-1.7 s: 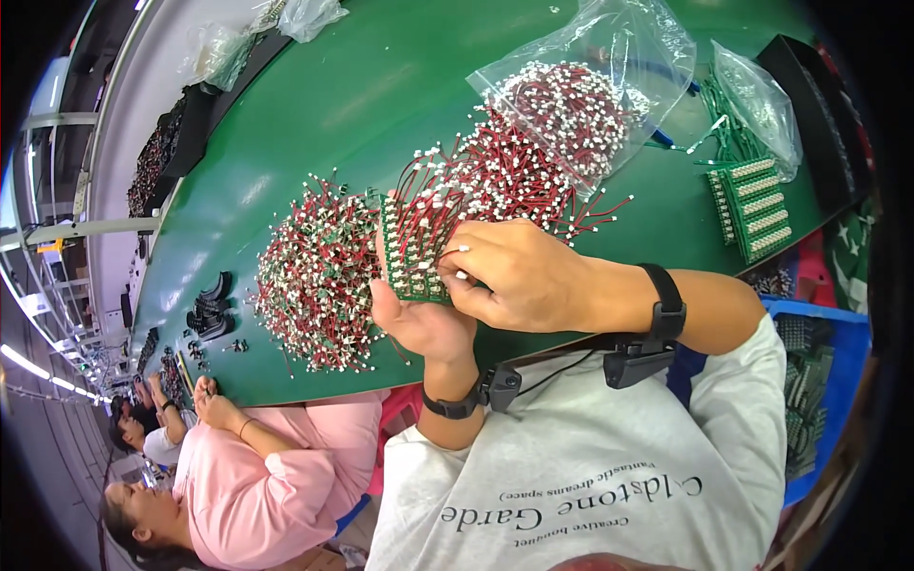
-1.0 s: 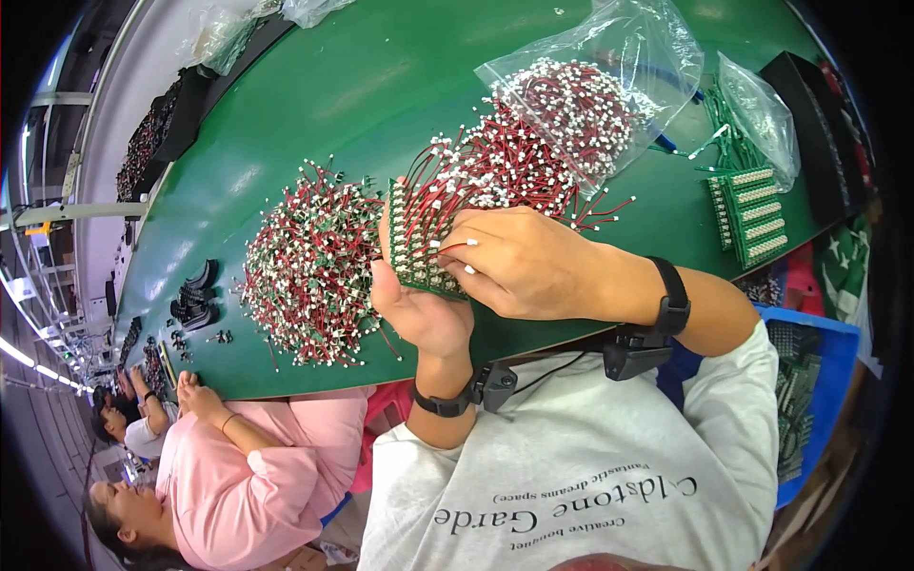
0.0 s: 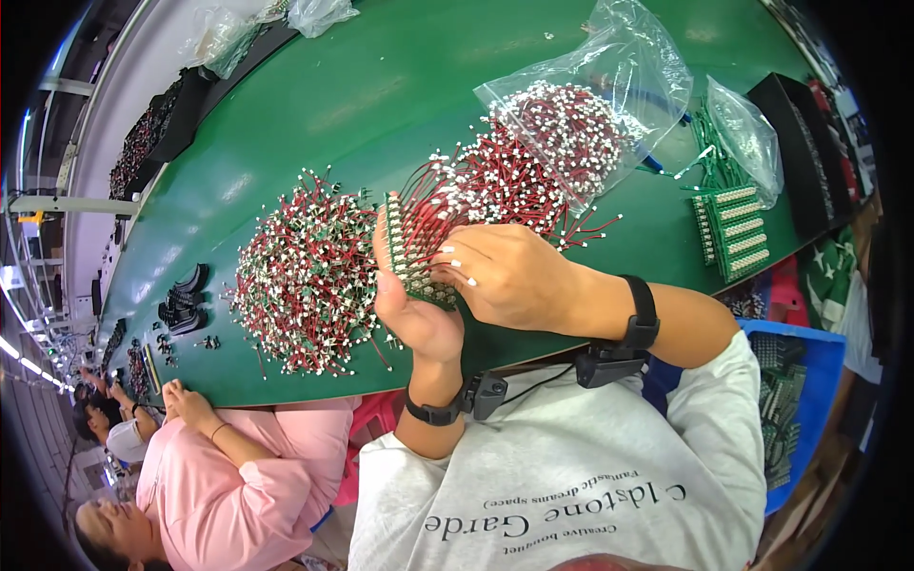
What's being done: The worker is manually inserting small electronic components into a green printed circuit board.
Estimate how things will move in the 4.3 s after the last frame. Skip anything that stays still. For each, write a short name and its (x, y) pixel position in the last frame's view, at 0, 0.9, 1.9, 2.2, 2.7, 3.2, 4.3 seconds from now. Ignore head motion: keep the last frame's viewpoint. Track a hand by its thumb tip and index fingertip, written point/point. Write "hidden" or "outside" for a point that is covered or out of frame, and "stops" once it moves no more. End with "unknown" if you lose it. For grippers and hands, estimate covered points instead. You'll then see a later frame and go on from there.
green circuit board panel with red wires: (411, 257) (361, 274) (395, 265) (400, 266) (411, 260) (387, 263) (390, 270)
red wire with white connectors: hidden (429, 254) (445, 259) (453, 259) (451, 264) hidden hidden
left hand: (376, 274)/(391, 206) (306, 309)/(330, 235) (334, 306)/(366, 223) (342, 300)/(375, 213) (367, 286)/(380, 201) (325, 305)/(356, 220) (330, 315)/(369, 235)
right hand: (442, 279)/(445, 265) (450, 243)/(436, 231) (446, 276)/(442, 263) (451, 273)/(445, 261) (458, 264)/(452, 252) (453, 237)/(453, 219) (452, 288)/(438, 278)

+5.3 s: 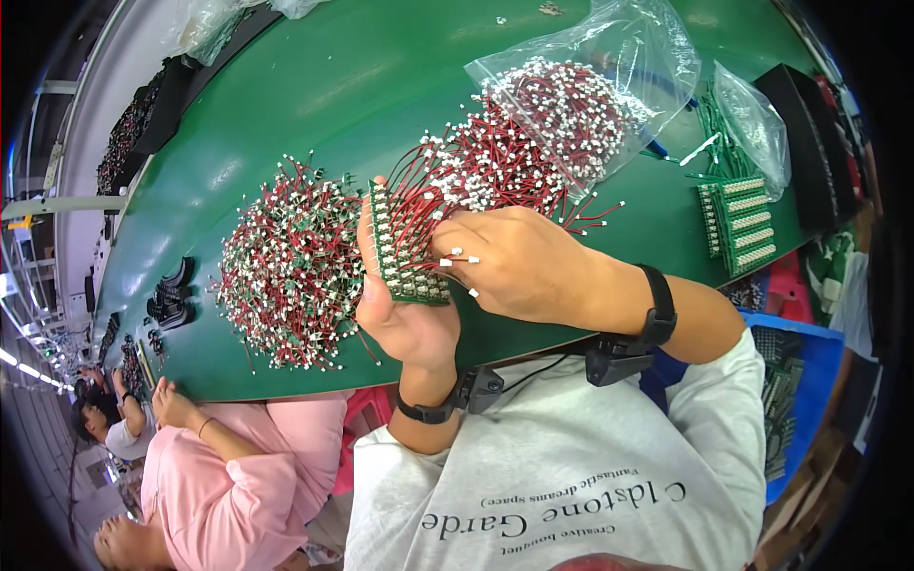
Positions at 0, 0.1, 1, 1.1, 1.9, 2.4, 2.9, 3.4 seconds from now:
green circuit board panel with red wires: (403, 254) (404, 253) (363, 265) (362, 265) (360, 267) (364, 265) (385, 257) (394, 255)
red wire with white connectors: hidden hidden hidden hidden (444, 219) (435, 236) (433, 253) (440, 262)
left hand: (365, 282)/(374, 192) (362, 278)/(375, 192) (299, 301)/(322, 227) (299, 302)/(321, 227) (297, 303)/(323, 224) (299, 300)/(328, 217) (323, 301)/(357, 213) (341, 288)/(363, 195)
right hand: (455, 270)/(446, 251) (455, 274)/(442, 253) (464, 234)/(457, 225) (463, 230)/(449, 215) (455, 221)/(443, 210) (451, 235)/(446, 226) (448, 277)/(446, 270) (450, 294)/(441, 275)

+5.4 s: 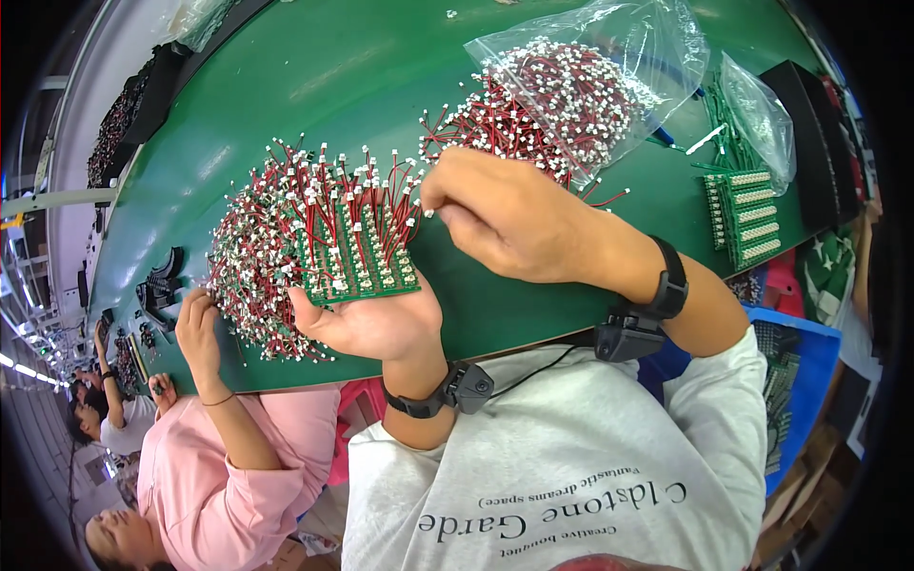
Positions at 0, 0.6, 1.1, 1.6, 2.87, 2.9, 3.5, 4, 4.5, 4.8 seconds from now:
green circuit board panel with red wires: (356, 256) (361, 252) (380, 242) (380, 241) (387, 239) (388, 239) (353, 250) (354, 245) (342, 251) (353, 253)
left hand: (289, 291)/(310, 208) (293, 291)/(316, 204) (322, 279)/(339, 186) (319, 280)/(344, 189) (319, 271)/(355, 196) (319, 270)/(356, 195) (290, 288)/(314, 207) (287, 283)/(310, 202) (283, 293)/(302, 213) (295, 294)/(318, 207)
right hand: (450, 224)/(436, 207) (444, 257)/(434, 246) (446, 268)/(445, 257) (447, 267)/(451, 253) (454, 259)/(455, 247) (452, 259)/(452, 247) (465, 221)/(461, 203) (447, 188)/(447, 182) (448, 247)/(433, 240) (433, 269)/(425, 260)

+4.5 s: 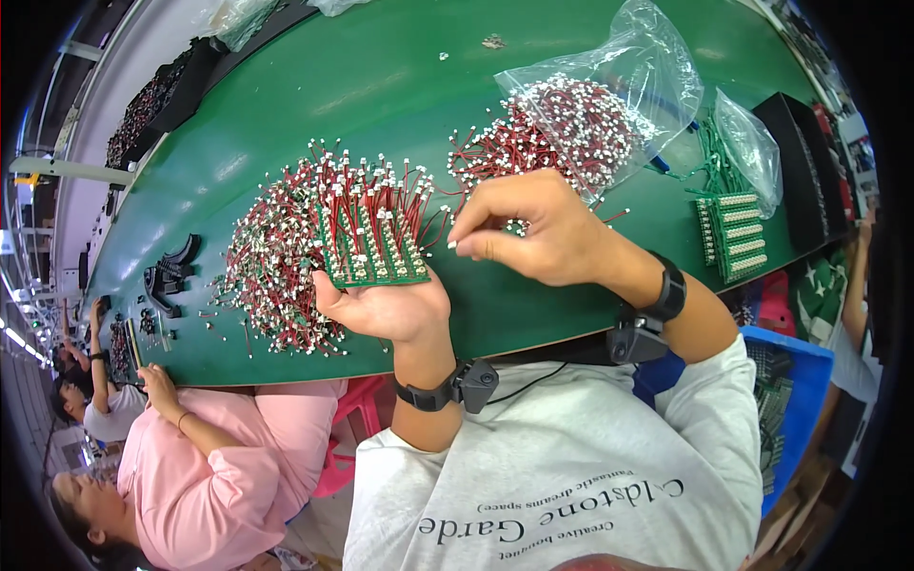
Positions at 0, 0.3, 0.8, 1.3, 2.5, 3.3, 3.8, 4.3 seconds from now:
green circuit board panel with red wires: (373, 244) (384, 245) (407, 237) (410, 230) (384, 240) (396, 232) (411, 229) (420, 225)
left hand: (312, 276)/(339, 206) (326, 276)/(357, 200) (353, 263)/(377, 191) (354, 256)/(388, 187) (319, 268)/(348, 198) (334, 271)/(376, 199) (364, 254)/(392, 182) (374, 244)/(419, 193)
right hand: (471, 245)/(459, 237) (454, 267)/(448, 257) (461, 273)/(462, 264) (461, 262)/(462, 250) (490, 196)/(484, 184) (447, 278)/(438, 265) (447, 261)/(445, 249) (461, 268)/(458, 253)

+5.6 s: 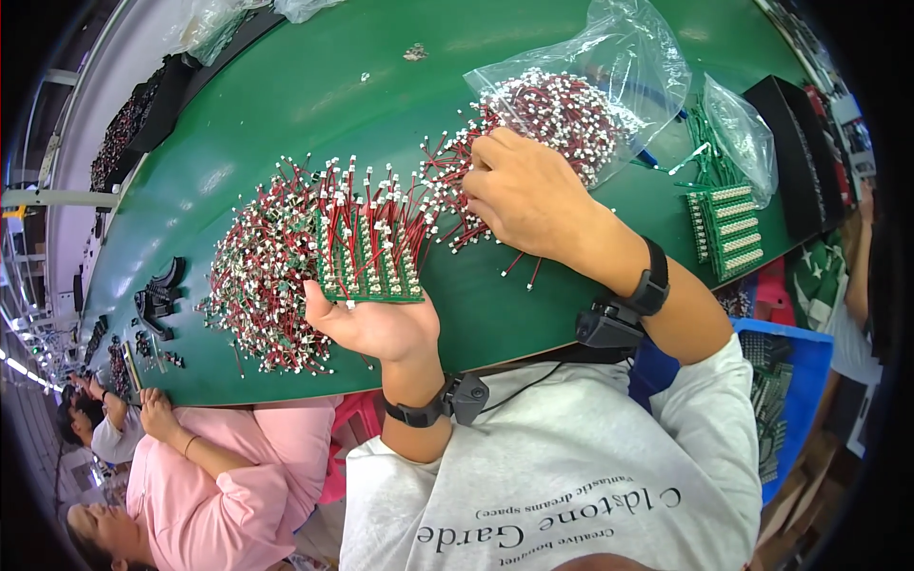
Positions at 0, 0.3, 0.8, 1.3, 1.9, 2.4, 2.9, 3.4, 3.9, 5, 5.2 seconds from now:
red wire with white connectors: hidden (450, 204) (435, 247) (424, 259) (438, 256) hidden hidden hidden hidden hidden hidden
left hand: (304, 288)/(334, 213) (303, 289)/(333, 214) (302, 291)/(331, 215) (314, 306)/(349, 223) (325, 281)/(356, 211) (326, 290)/(360, 225) (338, 280)/(366, 212) (335, 283)/(357, 208) (293, 303)/(315, 224) (331, 288)/(346, 210) (322, 298)/(353, 229)
right hand: (476, 204)/(478, 191) (463, 204)/(462, 189) (448, 246)/(446, 240) (435, 289)/(434, 279) (444, 288)/(452, 286) (430, 287)/(435, 280) (441, 289)/(440, 277) (435, 285)/(443, 273) (465, 278)/(458, 271) (438, 288)/(434, 278) (438, 290)/(436, 280)

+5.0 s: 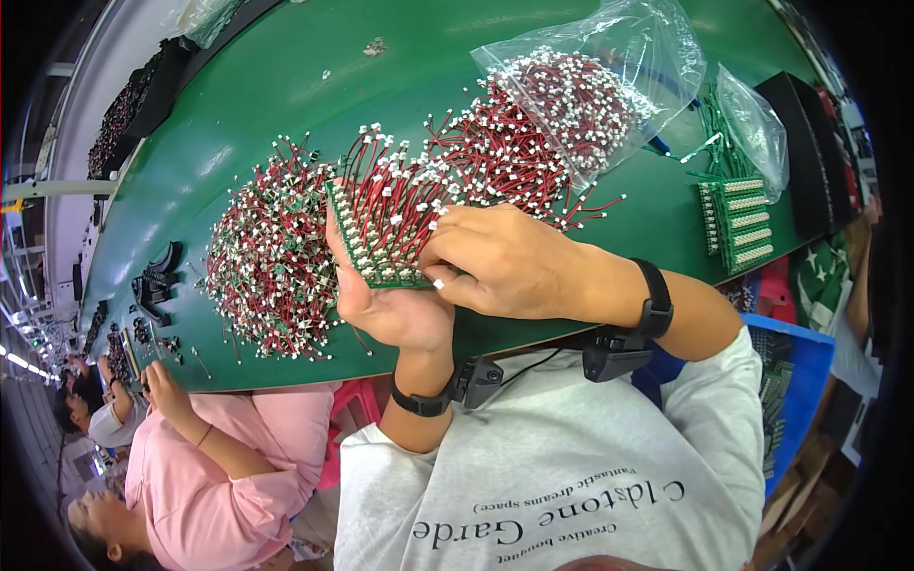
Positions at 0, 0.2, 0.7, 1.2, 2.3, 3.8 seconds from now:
green circuit board panel with red wires: (378, 243) (375, 243) (381, 238) (342, 265) (385, 279) (438, 270)
red wire with white connectors: hidden hidden hidden hidden (464, 291) (493, 270)
left hand: (327, 272)/(343, 190) (317, 282)/(350, 210) (329, 269)/(363, 193) (278, 299)/(304, 213) (311, 319)/(340, 223) (362, 288)/(415, 219)
right hand: (439, 272)/(435, 262) (440, 275)/(438, 264) (446, 272)/(446, 261) (514, 289)/(494, 280) (464, 320)/(462, 308) (497, 311)/(488, 300)

